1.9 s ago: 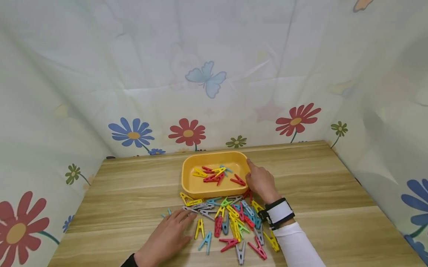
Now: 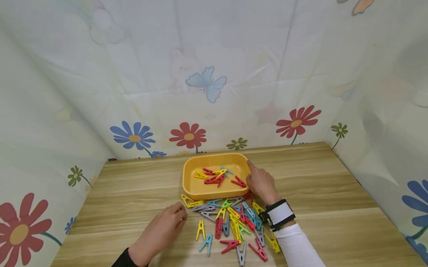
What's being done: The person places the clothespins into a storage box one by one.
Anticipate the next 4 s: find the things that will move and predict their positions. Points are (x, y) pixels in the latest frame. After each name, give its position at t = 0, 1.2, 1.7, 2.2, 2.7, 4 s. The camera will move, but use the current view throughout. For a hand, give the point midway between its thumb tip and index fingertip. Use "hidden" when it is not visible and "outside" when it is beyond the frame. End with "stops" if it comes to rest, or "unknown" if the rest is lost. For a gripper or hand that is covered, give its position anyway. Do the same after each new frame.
left hand: (191, 218) (219, 172) (221, 165) (216, 179) (203, 200) (195, 232)

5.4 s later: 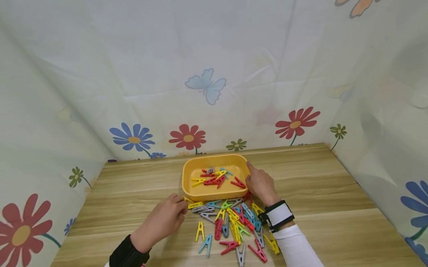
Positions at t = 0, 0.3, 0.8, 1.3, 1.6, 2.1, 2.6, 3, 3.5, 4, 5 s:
left hand: (189, 212) (196, 191) (206, 174) (220, 170) (221, 172) (216, 184) (214, 208) (216, 229) (214, 242) (211, 247) (205, 250)

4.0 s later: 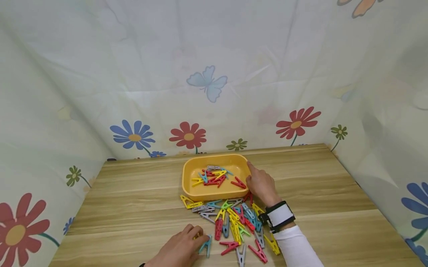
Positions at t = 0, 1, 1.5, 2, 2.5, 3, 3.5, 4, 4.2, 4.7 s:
yellow clothespin: hidden hidden hidden (191, 205) (202, 180) (206, 176) (203, 182) (201, 188) stops
left hand: (210, 247) (204, 249) (200, 228) (202, 204) (212, 181) (214, 176) (217, 176) (217, 179) (214, 183) (213, 205)

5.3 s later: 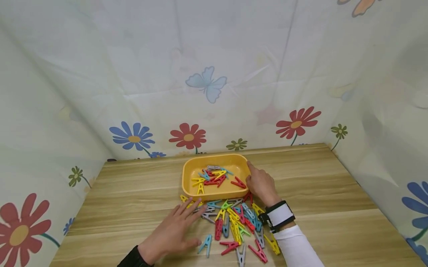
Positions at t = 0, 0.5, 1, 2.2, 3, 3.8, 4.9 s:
yellow clothespin: (195, 204) (195, 204) (197, 206) (191, 214) stops
left hand: (208, 221) (205, 219) (198, 214) (193, 203) (208, 177) (211, 173) (214, 202)

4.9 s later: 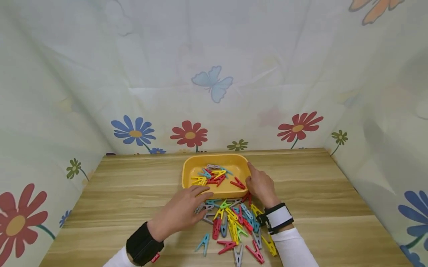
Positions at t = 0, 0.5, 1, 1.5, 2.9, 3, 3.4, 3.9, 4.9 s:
blue clothespin: (204, 243) (204, 243) (205, 245) hidden hidden hidden hidden hidden (212, 177)
left hand: (214, 201) (216, 234) (219, 258) outside (211, 202) (213, 196) (222, 181) (222, 175) (216, 184)

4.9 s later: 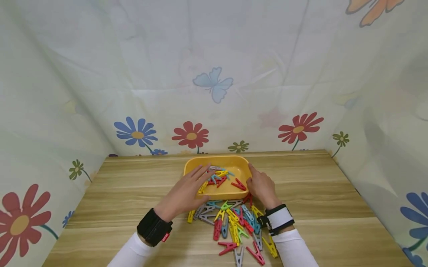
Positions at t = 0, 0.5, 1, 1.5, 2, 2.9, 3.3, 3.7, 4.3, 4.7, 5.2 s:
yellow clothespin: (191, 215) (191, 215) (191, 215) (191, 219) (190, 223) (199, 198) (210, 179) (219, 172) stops
left hand: (216, 183) (209, 210) (204, 212) (203, 217) (200, 224) (212, 199) (220, 180) (225, 173) (230, 167) (232, 168) (227, 184)

